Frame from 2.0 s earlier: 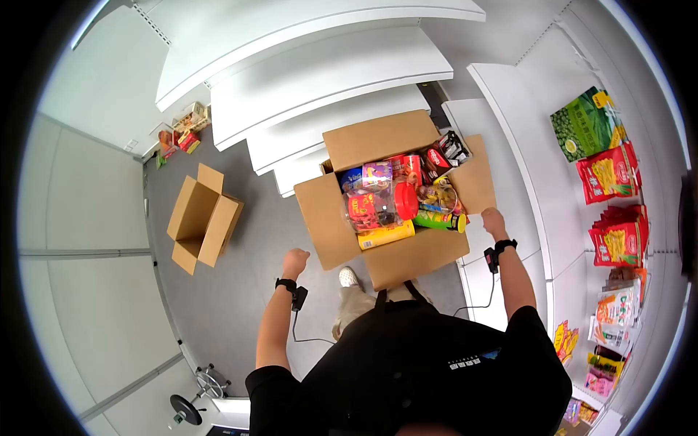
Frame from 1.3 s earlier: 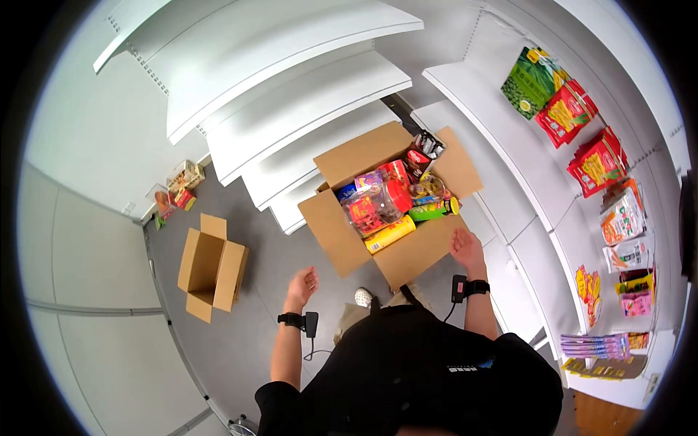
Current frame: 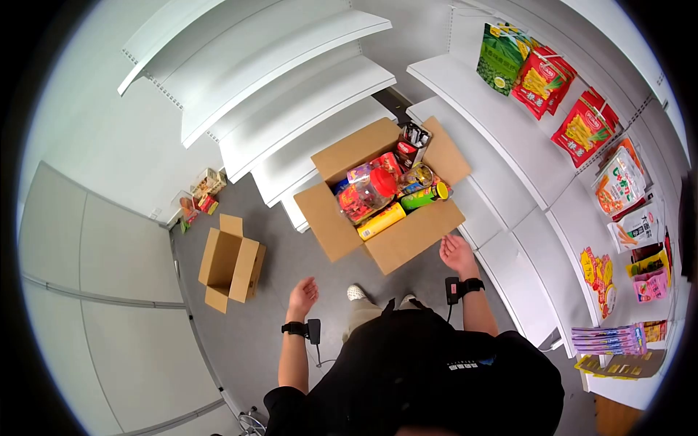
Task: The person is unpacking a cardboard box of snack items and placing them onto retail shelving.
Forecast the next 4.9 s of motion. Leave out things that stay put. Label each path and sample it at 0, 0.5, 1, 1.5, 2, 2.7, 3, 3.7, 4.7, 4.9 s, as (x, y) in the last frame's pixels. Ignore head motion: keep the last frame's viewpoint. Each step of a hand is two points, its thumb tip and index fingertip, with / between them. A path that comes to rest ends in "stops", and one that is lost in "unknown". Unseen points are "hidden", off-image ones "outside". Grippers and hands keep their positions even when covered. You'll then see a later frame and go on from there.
large clear jar with red lid: (368, 195) (368, 195) (368, 195) (368, 195) (367, 197) (366, 196) (360, 193) (291, 119) (175, 35) (165, 18)
left hand: (307, 278)/(313, 278) (276, 271)/(282, 272) (264, 254)/(270, 255) (260, 250)/(266, 251) (270, 231)/(276, 232) (259, 221)/(264, 223) (255, 223)/(259, 225) (259, 210)/(263, 212) (180, 184)/(187, 180) (151, 170)/(156, 161)
right hand: (453, 235)/(448, 235) (415, 208)/(409, 211) (398, 202)/(397, 205) (397, 184)/(396, 187) (394, 187)/(396, 189) (390, 189)/(393, 191) (380, 181)/(387, 185) (309, 87)/(313, 91) outside unknown

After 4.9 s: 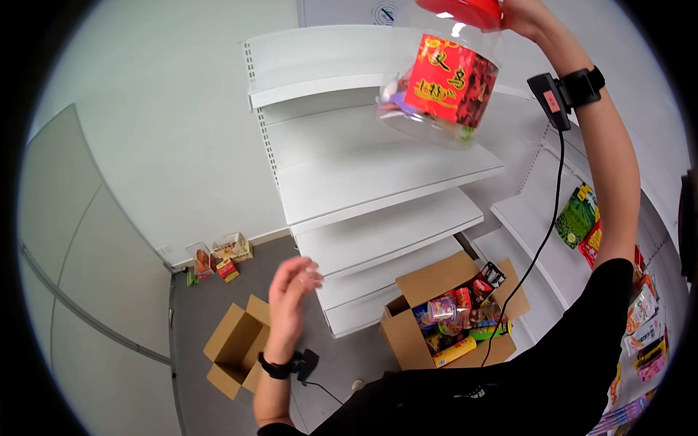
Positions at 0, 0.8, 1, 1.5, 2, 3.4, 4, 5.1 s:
large clear jar with red lid: (444, 71) (319, 17) (319, 26) (307, 28) (302, 30) (283, 43) stops
left hand: (303, 276)/(308, 261) (253, 259)/(257, 232) (243, 269)/(247, 244) (249, 274)/(255, 254) (270, 269)/(277, 252) (377, 283)/(385, 279) (406, 310)/(406, 312) (414, 315)/(417, 316)
right hand: outside outside outside outside (300, 11)/(340, 12) (501, 207)/(488, 207) (524, 306)/(518, 308) (486, 322)/(484, 324)

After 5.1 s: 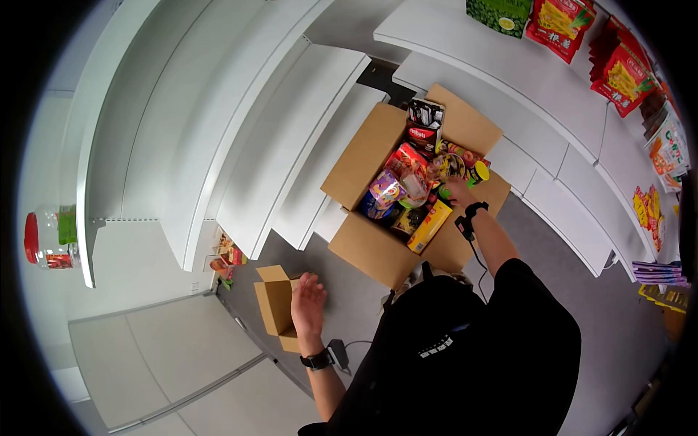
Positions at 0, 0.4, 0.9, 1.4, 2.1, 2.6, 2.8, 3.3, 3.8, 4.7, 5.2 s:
clear tub of gold-wrapped sweets: (446, 169) (447, 180) (412, 193) (301, 265) (250, 287) (189, 285) (126, 277) (42, 236) (55, 209) (59, 192) (59, 197)
left hand: (297, 285)/(307, 275) (303, 277)/(312, 265) (312, 271)/(321, 260) (296, 281)/(308, 268) (250, 305)/(260, 293) (221, 309)/(235, 295) (215, 321)/(223, 309) (213, 342)/(215, 329) (219, 347)/(220, 336) (221, 338)/(222, 328) unknown
right hand: (445, 182)/(446, 183) (451, 189)/(450, 185) (418, 192)/(422, 179) (299, 270)/(297, 248) (257, 332)/(223, 311) (198, 315)/(166, 283) (127, 319)/(90, 275) unknown

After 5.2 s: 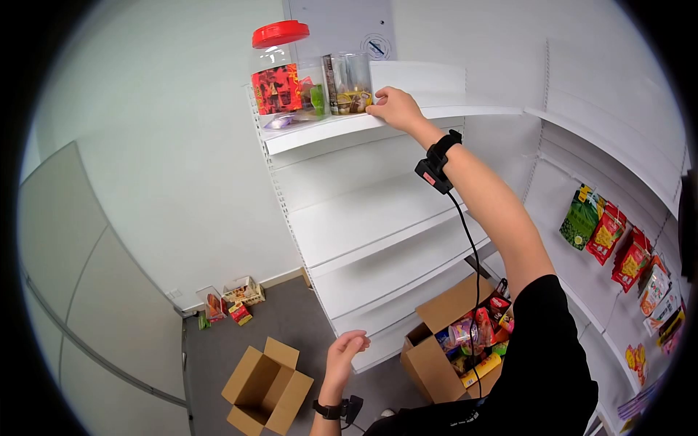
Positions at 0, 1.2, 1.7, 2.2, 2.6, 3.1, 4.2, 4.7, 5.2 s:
clear square candy box with red label: hidden (478, 340) (478, 340) (478, 340) (478, 340) (478, 340) (482, 332) (488, 306) (474, 295)
right hand: (369, 110)/(379, 96) (544, 297)/(541, 298) (536, 341)/(534, 343) (530, 337)/(537, 340) (528, 335)/(534, 338) (497, 340)/(491, 344) (494, 328)/(488, 333) (503, 311)/(494, 316) (492, 299)/(490, 302)

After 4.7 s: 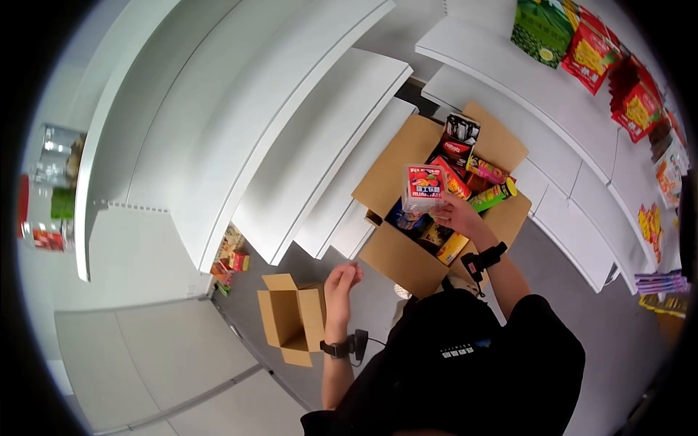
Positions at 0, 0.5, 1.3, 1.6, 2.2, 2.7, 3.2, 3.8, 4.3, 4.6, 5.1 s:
clear square candy box with red label: (423, 189) (372, 216) (322, 219) (283, 202) (68, 100) (85, 96) (80, 107) (87, 97) stops
left hand: (350, 269)/(356, 264) (345, 253)/(343, 233) (301, 257)/(297, 227) (263, 273)/(275, 234) (255, 298)/(254, 270) (262, 303)/(258, 279) (264, 301)/(262, 278) (263, 303)/(263, 282) (276, 291)/(277, 271) (289, 283)/(293, 262) (327, 267)/(334, 249)
right hand: (446, 193)/(437, 199) (399, 219)/(401, 219) (364, 246)/(359, 219) (326, 215)/(317, 172) unknown

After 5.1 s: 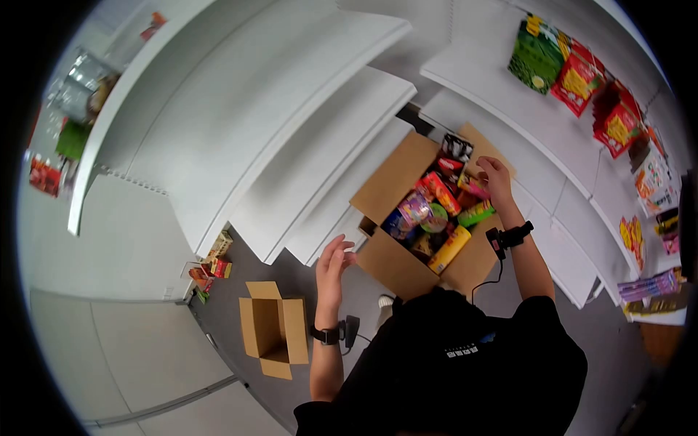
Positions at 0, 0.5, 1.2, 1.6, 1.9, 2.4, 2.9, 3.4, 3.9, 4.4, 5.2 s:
green Lay's chip can with yellow lid: (477, 213) (477, 213) (477, 213) (479, 211) (482, 205) (474, 182) (404, 188) (370, 167) (359, 138) (306, 76) outside
left hand: (339, 250)/(343, 237) (368, 242)/(370, 234) (386, 239)/(382, 236) (383, 253)/(380, 249) (370, 255)/(369, 250) (372, 250)/(374, 240) (395, 254)/(381, 219) (374, 239)/(356, 205) (364, 219)/(341, 181) (337, 226)/(304, 192) (299, 261)/(270, 244)
right hand: (482, 160)/(479, 159) (500, 209)/(500, 212) (492, 201)/(502, 200) (491, 199)/(501, 201) (491, 196)/(503, 194) (491, 171)/(499, 157) (424, 160)/(413, 130) (374, 196)/(362, 165) (358, 199)/(347, 155) (310, 138)/(296, 96) outside

